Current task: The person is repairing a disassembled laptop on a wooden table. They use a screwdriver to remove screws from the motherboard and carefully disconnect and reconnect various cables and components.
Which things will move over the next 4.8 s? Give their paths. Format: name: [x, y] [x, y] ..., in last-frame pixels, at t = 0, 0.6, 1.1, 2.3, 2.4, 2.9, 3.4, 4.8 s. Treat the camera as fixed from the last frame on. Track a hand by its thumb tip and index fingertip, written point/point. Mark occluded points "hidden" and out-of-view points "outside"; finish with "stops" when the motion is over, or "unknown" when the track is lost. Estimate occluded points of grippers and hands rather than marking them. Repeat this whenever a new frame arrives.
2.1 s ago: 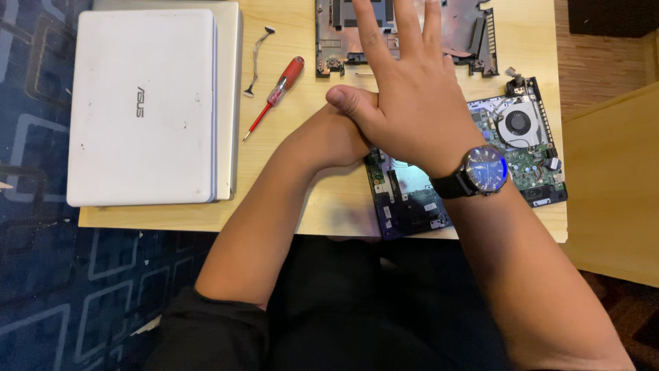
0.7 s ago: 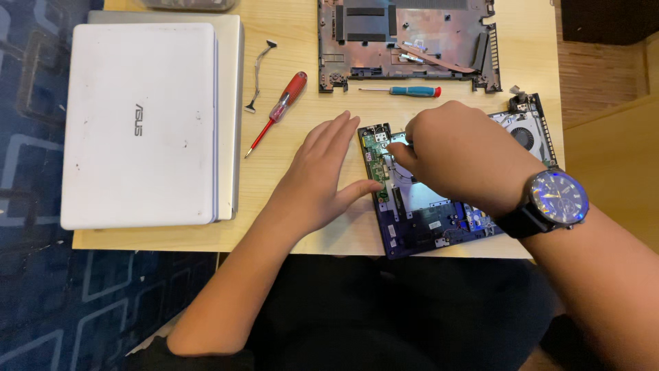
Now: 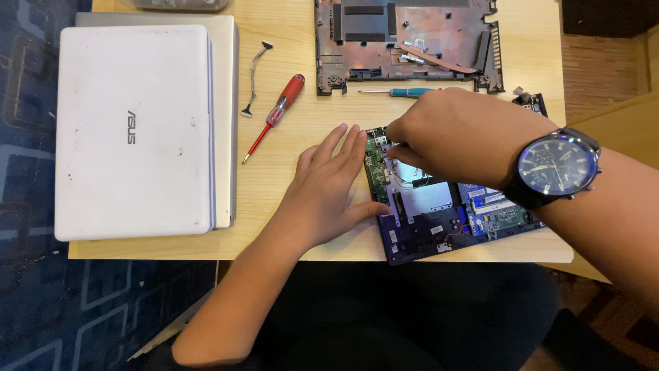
teal precision screwdriver with red cap: hidden [409, 136] [425, 150] [421, 191] [421, 192] [409, 198] hidden [454, 146]
left hand: [387, 210]/[365, 134] [387, 212]/[357, 130] [387, 208]/[363, 132] [388, 232]/[366, 133] [387, 231]/[365, 134] [387, 231]/[365, 133] [391, 232]/[365, 135] [392, 228]/[368, 129]
right hand: [393, 155]/[417, 148] [395, 151]/[419, 147] [417, 168]/[426, 168] [412, 208]/[422, 204] [413, 211]/[419, 208] [405, 215]/[420, 207] [418, 210]/[427, 220] [457, 157]/[456, 141]

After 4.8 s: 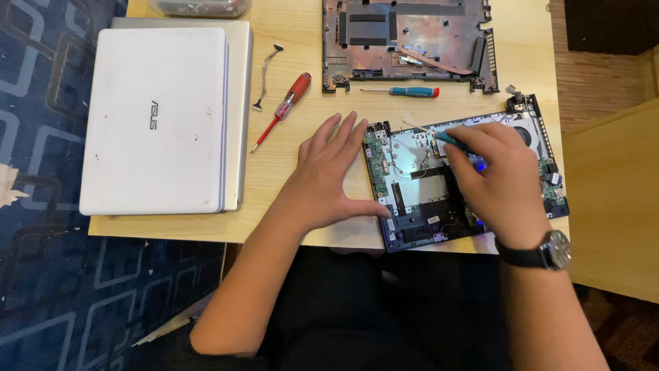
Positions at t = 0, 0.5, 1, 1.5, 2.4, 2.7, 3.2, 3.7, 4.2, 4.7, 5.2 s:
teal precision screwdriver with red cap: [447, 138] [407, 86] [450, 170] [436, 154] [437, 156] [428, 158] [428, 162] [415, 169] [417, 152] [413, 154] [394, 165]
left hand: [388, 214]/[367, 122] [382, 192]/[358, 116] [386, 219]/[369, 130] stops
right hand: [450, 148]/[449, 133] [417, 94]/[422, 85] [425, 169]/[431, 164] [412, 149]/[422, 156] [413, 148]/[423, 159] [405, 150]/[419, 163] [407, 152]/[417, 163] [398, 161]/[408, 173] [401, 155]/[417, 162] [406, 156]/[431, 168] [396, 176]/[411, 190]

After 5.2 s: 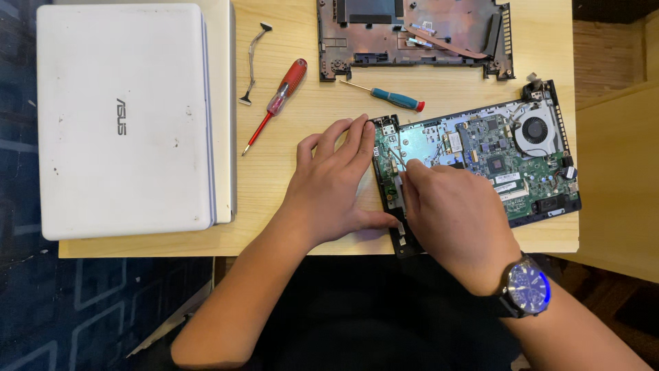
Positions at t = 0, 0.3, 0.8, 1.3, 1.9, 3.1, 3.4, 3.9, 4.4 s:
teal precision screwdriver with red cap: [406, 168] [402, 163] [409, 142] [413, 140] [418, 138] [416, 86] [449, 86] [473, 70] [473, 70]
teal precision screwdriver with red cap: [389, 96] [389, 96] [389, 96] [389, 96] [389, 96] [389, 96] [389, 96] [435, 95] [448, 138]
right hand: [407, 179]/[424, 194] [415, 185]/[430, 191] [435, 167]/[428, 157] [414, 112]/[427, 109] [447, 174]/[420, 143] [411, 137]/[402, 117] [456, 99]/[453, 94] [443, 104]/[439, 89] [435, 140]/[441, 132]

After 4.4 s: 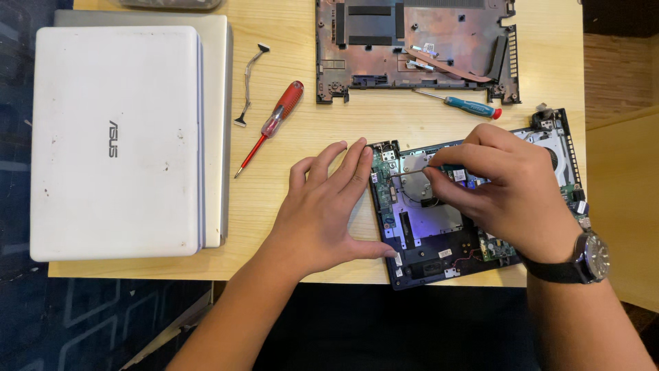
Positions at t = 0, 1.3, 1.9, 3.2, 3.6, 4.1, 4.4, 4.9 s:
teal precision screwdriver with red cap: [443, 169] hidden [413, 173] [415, 184] [427, 176] [425, 181] [423, 183] [432, 182]
left hand: [391, 256]/[370, 154] [390, 259]/[368, 154] [391, 257]/[366, 155] [391, 258]/[366, 155] [314, 161]/[317, 141] [349, 144]/[333, 139] [279, 132]/[283, 111] [57, 129]/[27, 102]
right hand: [428, 172]/[435, 165] [383, 164]/[408, 137] [438, 188]/[382, 144] [435, 202]/[365, 154] [400, 180]/[408, 146] [400, 192]/[405, 153] [401, 193]/[401, 159] [411, 179]/[415, 146]

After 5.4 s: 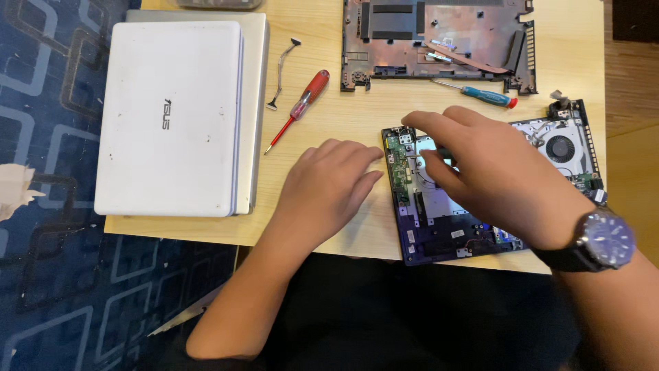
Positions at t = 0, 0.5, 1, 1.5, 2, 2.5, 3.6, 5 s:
teal precision screwdriver with red cap: [441, 155] [523, 193] [502, 212] [501, 215] [495, 210] [495, 212] [500, 215] [492, 216]
left hand: [378, 176]/[379, 157] [384, 152]/[392, 158] [409, 151]/[403, 144] [410, 155]/[406, 149] [416, 152]/[404, 143] [425, 155]/[404, 149] [424, 121]/[390, 128] [167, 63]/[177, 48]
right hand: [426, 157]/[409, 122] [507, 188]/[526, 167] [491, 200]/[510, 190] [490, 201]/[506, 192] [488, 203]/[501, 193] [489, 204]/[501, 194] [493, 206]/[507, 197] [487, 204]/[501, 195]

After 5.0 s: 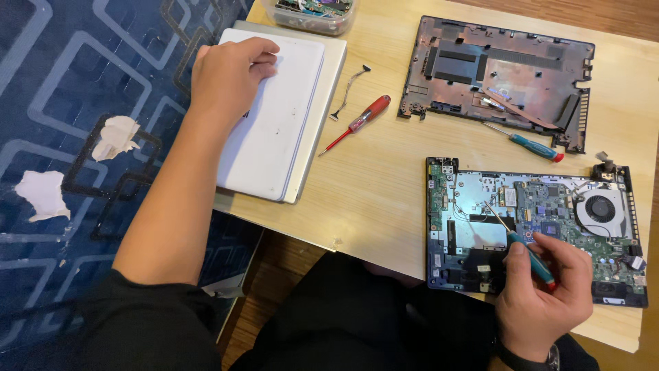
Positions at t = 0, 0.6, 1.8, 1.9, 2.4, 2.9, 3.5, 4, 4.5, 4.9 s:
teal precision screwdriver with red cap: [528, 143] [528, 143] [528, 143] [528, 143] [528, 143] [548, 164] [460, 255] [454, 256] [464, 241] [462, 219]
teal precision screwdriver with red cap: [526, 253] [527, 252] [490, 240] [488, 237] [508, 163] [495, 131] stops
left hand: [264, 66]/[275, 55] [250, 92]/[251, 94] [432, 250]/[432, 206] [430, 250]/[431, 206] [432, 249]/[429, 205] [434, 248]/[440, 201] [436, 249]/[439, 202] [439, 258]/[440, 206] stops
right hand: [522, 243]/[538, 237] [522, 242]/[540, 238] [468, 231]/[494, 253] [468, 229]/[492, 250] [498, 168]/[506, 159] [558, 177]/[549, 158] [460, 262]/[465, 251] [451, 275]/[458, 249] [494, 280]/[467, 235] [509, 237]/[463, 214]

